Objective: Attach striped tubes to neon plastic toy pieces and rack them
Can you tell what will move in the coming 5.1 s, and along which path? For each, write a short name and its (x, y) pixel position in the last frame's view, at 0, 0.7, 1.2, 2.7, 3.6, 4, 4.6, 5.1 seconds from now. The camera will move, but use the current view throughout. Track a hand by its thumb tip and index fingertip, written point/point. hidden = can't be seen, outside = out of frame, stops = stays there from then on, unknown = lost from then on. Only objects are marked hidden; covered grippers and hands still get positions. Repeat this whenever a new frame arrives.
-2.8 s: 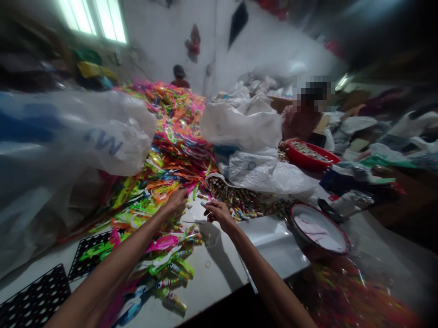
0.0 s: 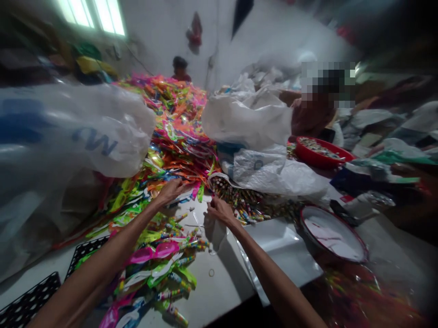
orange plastic toy piece: (183, 185) (183, 249) (180, 262) hidden hidden hidden hidden hidden
blue plastic toy piece: hidden hidden hidden (201, 188) (201, 272) (201, 273) (196, 258) hidden
small striped tube: (210, 201) (200, 238) (198, 252) hidden hidden hidden hidden hidden
small striped tube: hidden hidden hidden (216, 206) (212, 259) (212, 260) (204, 253) hidden
left hand: (186, 187)/(183, 191) (198, 245)/(195, 251) (197, 256)/(187, 268) (196, 198)/(203, 195) (205, 274)/(211, 276) (206, 275)/(210, 281) (201, 261)/(200, 270) (153, 214)/(159, 213)
right hand: (210, 207)/(210, 207) (206, 236)/(201, 238) (203, 253)/(200, 257) (216, 202)/(218, 202) (214, 248)/(217, 245) (215, 249)/(217, 245) (208, 246)/(211, 246) (215, 201)/(216, 199)

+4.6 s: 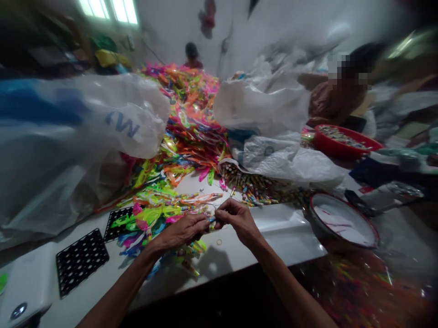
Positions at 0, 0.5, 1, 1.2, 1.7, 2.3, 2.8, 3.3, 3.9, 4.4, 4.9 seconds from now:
orange and white plastic toy piece: hidden (176, 180) (176, 180) (176, 180) (183, 175) (187, 188) (196, 226) (203, 236) (200, 244) (194, 267) (111, 292)
small striped tube: hidden hidden hidden hidden (232, 190) (226, 191) (223, 210) (218, 227) (213, 233) hidden hidden
left hand: (211, 223)/(210, 231) (170, 191)/(175, 191) (164, 192)/(169, 193) unknown
right hand: (217, 212)/(220, 215) (224, 184)/(226, 182) (227, 193)/(225, 191) (223, 194)/(222, 194) (235, 190)/(234, 190) (226, 195)/(228, 194) (226, 210)/(224, 208) (223, 222)/(219, 226) (215, 221)/(222, 236) (199, 269)/(199, 270) (178, 271)/(168, 267)

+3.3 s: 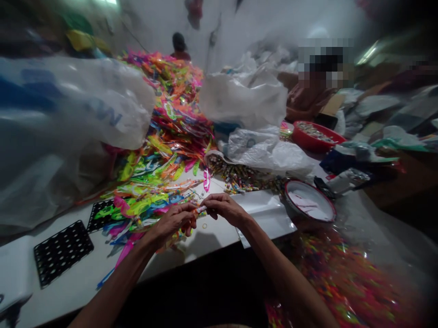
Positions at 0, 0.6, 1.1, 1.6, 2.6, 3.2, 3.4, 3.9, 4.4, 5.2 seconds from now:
black perforated rack: (63, 251) (63, 251) (63, 251) (63, 251) (64, 241) (65, 265) (102, 280) (119, 259) (117, 272) (127, 261)
orange and white plastic toy piece: (188, 217) (185, 223) (180, 245) (98, 276) (164, 215) (150, 210) (143, 212) (132, 189) (113, 223) (69, 267)
left hand: (196, 216)/(198, 218) (195, 217)/(194, 226) (184, 247)/(179, 255) (145, 262)/(153, 248) (88, 232)/(63, 225) (55, 255)/(45, 237) (84, 280)/(78, 267) (105, 257)/(98, 249) (110, 263)/(102, 259) (111, 254)/(108, 243)
right hand: (206, 203)/(203, 208) (199, 203)/(205, 216) (185, 246)/(185, 247) (166, 254)/(156, 251) (184, 224)/(182, 225) (153, 237)/(158, 233) (140, 245)/(148, 237) (127, 217)/(130, 214) (106, 250)/(105, 244) (134, 231)/(129, 217)

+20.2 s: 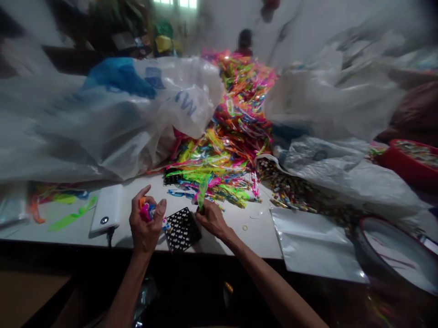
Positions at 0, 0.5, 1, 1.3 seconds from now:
pink plastic toy piece: (146, 212) (156, 213) (155, 209) (147, 217)
green plastic toy piece: (203, 190) (199, 201) (162, 228) (161, 231)
left hand: (165, 202)/(150, 187) (144, 205)/(154, 186) (147, 202)/(156, 186) (139, 215)/(130, 188)
right hand: (200, 214)/(195, 210) (188, 224)/(184, 218) (171, 241)/(168, 208) (201, 209)/(196, 200)

